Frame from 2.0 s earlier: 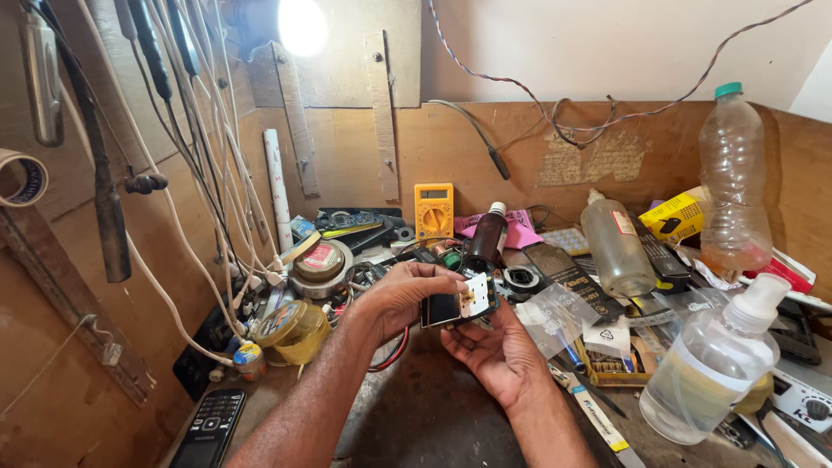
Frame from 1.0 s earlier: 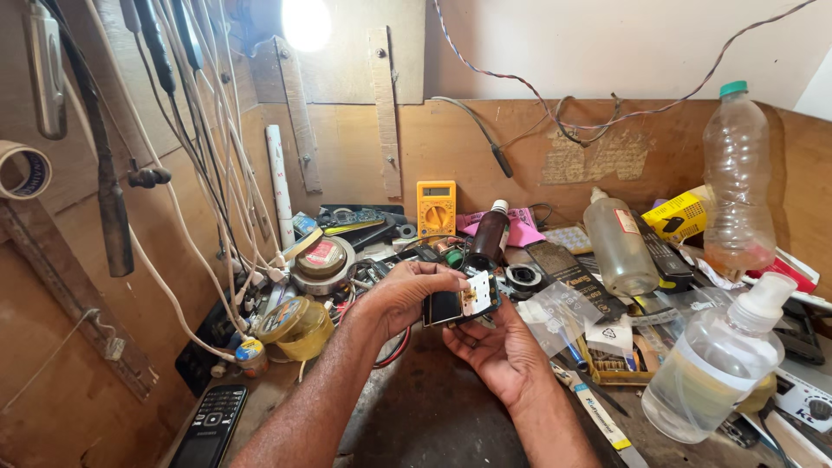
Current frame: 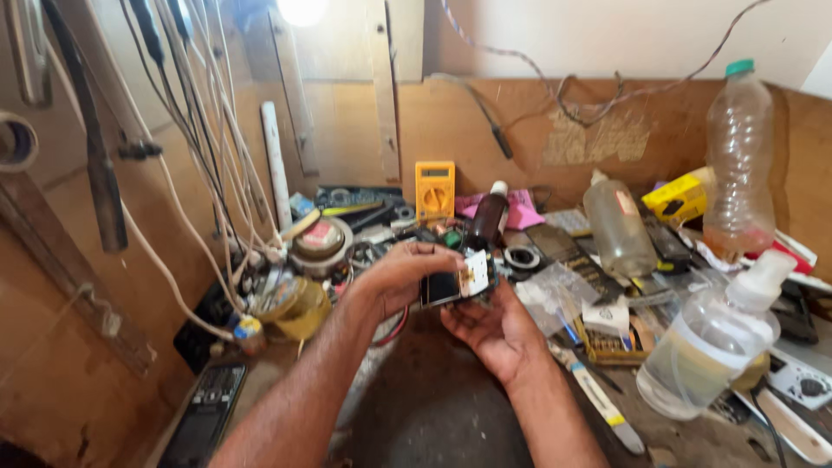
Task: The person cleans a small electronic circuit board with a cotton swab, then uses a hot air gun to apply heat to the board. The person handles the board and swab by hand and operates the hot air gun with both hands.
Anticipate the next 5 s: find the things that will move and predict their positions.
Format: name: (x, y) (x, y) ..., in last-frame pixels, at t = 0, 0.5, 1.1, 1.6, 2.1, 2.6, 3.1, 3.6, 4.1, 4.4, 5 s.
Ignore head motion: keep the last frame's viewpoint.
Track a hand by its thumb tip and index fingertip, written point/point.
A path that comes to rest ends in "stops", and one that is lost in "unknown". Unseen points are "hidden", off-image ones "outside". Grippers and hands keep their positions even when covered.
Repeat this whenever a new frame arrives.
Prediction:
small phone circuit board: (468, 277) (465, 260) (460, 261) (458, 260) (459, 259) (461, 259) (461, 259) (460, 260) (460, 260) (462, 258) (467, 257)
black phone display screen: (441, 287) (437, 270) (433, 270) (432, 268) (434, 268) (435, 267) (435, 268) (434, 268) (434, 267) (436, 266) (439, 261)
left hand: (458, 260)/(463, 259) (455, 244)/(461, 243) (448, 245)/(454, 244) (447, 241)/(452, 242) (450, 242)/(453, 242) (452, 241)/(454, 242) (451, 241)/(453, 242) (451, 241)/(452, 241) (449, 243)/(449, 243) (453, 238)/(455, 238) (446, 280)/(452, 227)
right hand: (493, 272)/(476, 271) (492, 252)/(476, 256) (485, 257)/(469, 261) (484, 254)/(470, 259) (487, 253)/(471, 257) (489, 252)/(471, 255) (487, 253)/(472, 257) (487, 253)/(470, 257) (486, 253)/(469, 258) (488, 253)/(471, 256) (493, 255)/(476, 259)

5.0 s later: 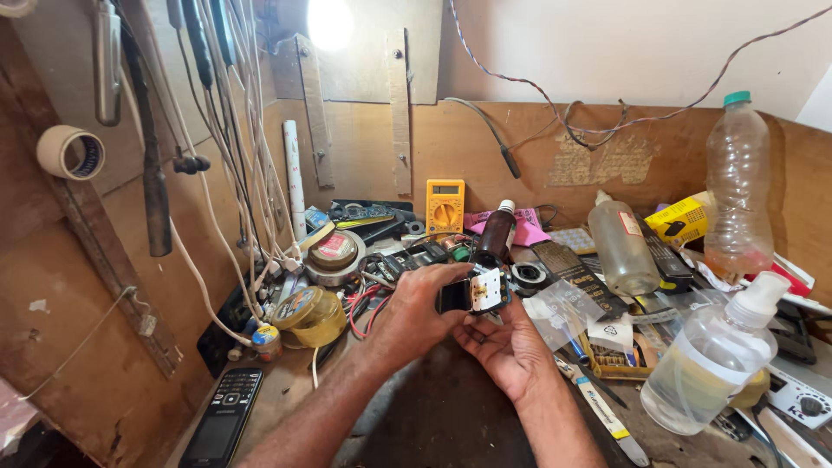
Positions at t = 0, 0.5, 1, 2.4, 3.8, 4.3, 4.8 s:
small phone circuit board: (481, 292) (478, 293) (435, 302) (440, 318) (450, 347) stops
black phone display screen: (454, 296) (452, 304) (501, 294) (546, 304) stops
small metal shield cover: hidden hidden hidden (446, 295) (437, 362) stops
left hand: (461, 316)/(469, 265) (466, 325)/(461, 256) (422, 287)/(439, 283) (440, 317)/(451, 307) (460, 327)/(459, 318) stops
right hand: (506, 290)/(489, 292) (508, 294)/(490, 296) (525, 284)/(516, 289) (477, 317)/(483, 304) (471, 318)/(478, 311) (464, 319)/(475, 316) (470, 315)/(479, 315)

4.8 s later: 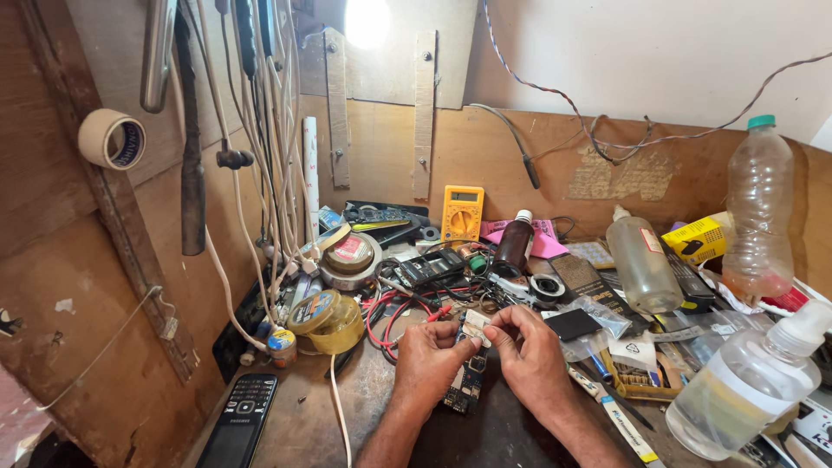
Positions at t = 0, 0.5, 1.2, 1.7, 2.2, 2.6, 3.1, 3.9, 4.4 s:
right hand: (488, 329)/(497, 329) (497, 327)/(503, 330) (477, 330)/(480, 329) (503, 306)/(503, 315) (473, 292)/(479, 296) (511, 289)/(516, 297) (474, 330)/(473, 309) (484, 327)/(495, 324) (493, 316)/(499, 305)

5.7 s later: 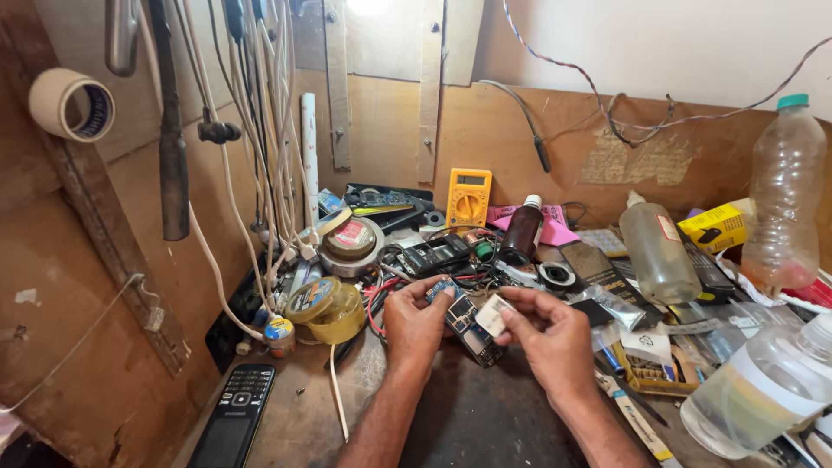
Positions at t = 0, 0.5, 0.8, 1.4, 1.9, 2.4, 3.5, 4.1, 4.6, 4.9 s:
small phone circuit board: (465, 321) (459, 309) (458, 308) (459, 307) (459, 308) (463, 311) (453, 305) (450, 302) (453, 308) (462, 312)
right hand: (504, 310)/(500, 292) (466, 332)/(477, 299) (461, 326)/(473, 295) (455, 326)/(468, 295) (452, 326)/(467, 298) (458, 332)/(480, 287) (456, 348)/(450, 312) (446, 353)/(447, 308) (441, 360)/(472, 302) (484, 300)/(483, 294)

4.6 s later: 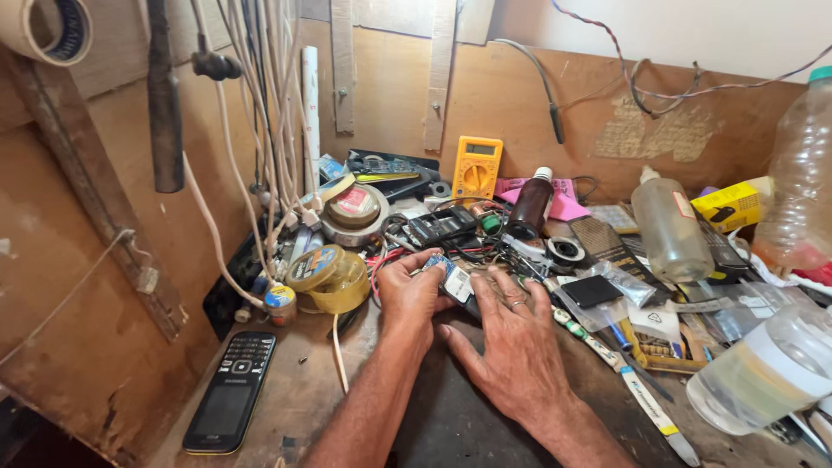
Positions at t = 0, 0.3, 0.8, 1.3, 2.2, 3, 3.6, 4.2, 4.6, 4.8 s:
small phone circuit board: (458, 282) (466, 287) (474, 277) (482, 292) (473, 289) (474, 292) (474, 293) (476, 293) (473, 288) (477, 281)
left hand: (442, 264)/(441, 250) (446, 258)/(448, 245) (463, 264)/(461, 258) (473, 275)/(469, 267) (464, 272)/(466, 266) (469, 273)/(469, 272) (470, 273)/(472, 272) (472, 275)/(473, 272) (469, 273)/(473, 268) (471, 265)/(473, 261)
right hand: (446, 334)/(479, 277) (491, 276)/(489, 269) (490, 272)/(484, 272) (493, 268)/(488, 274) (476, 299)/(483, 292) (483, 289)/(488, 285) (483, 285)/(487, 285) (478, 292)/(487, 291) (472, 290)/(484, 288) (477, 282)/(487, 280)

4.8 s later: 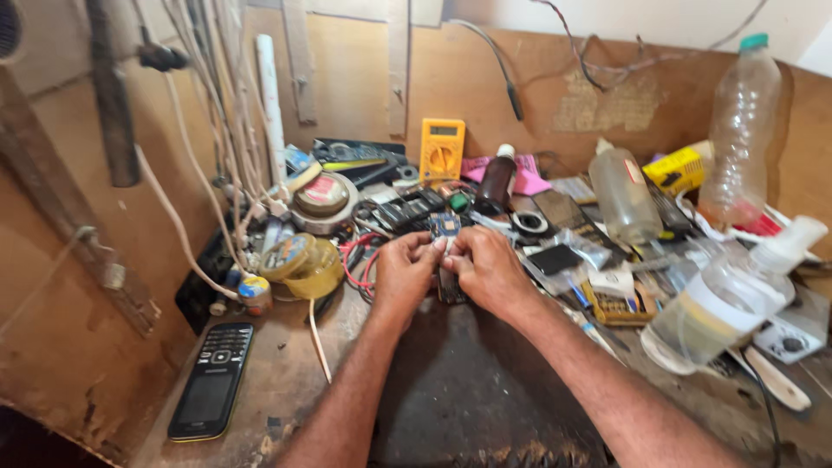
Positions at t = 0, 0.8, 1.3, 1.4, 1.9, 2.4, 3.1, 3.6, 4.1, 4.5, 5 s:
small phone circuit board: (449, 257) (446, 262) (448, 262) (447, 262) (446, 260) (452, 262) (454, 268) (456, 270) (457, 271) (458, 272) (453, 263)
small metal shield cover: (447, 278) (445, 280) (447, 281) (448, 281) (463, 271) (479, 261) (480, 254) (467, 237) (458, 236) (457, 236) (437, 230)
right hand: (449, 258)/(459, 256) (448, 267)/(458, 263) (454, 271)/(461, 269) (454, 270)/(461, 267) (442, 272)/(451, 267) (488, 252)/(489, 242) (490, 251)/(486, 238) (478, 234)/(475, 237) (464, 232)/(472, 230) (468, 226)/(476, 227) (449, 294)/(479, 258)

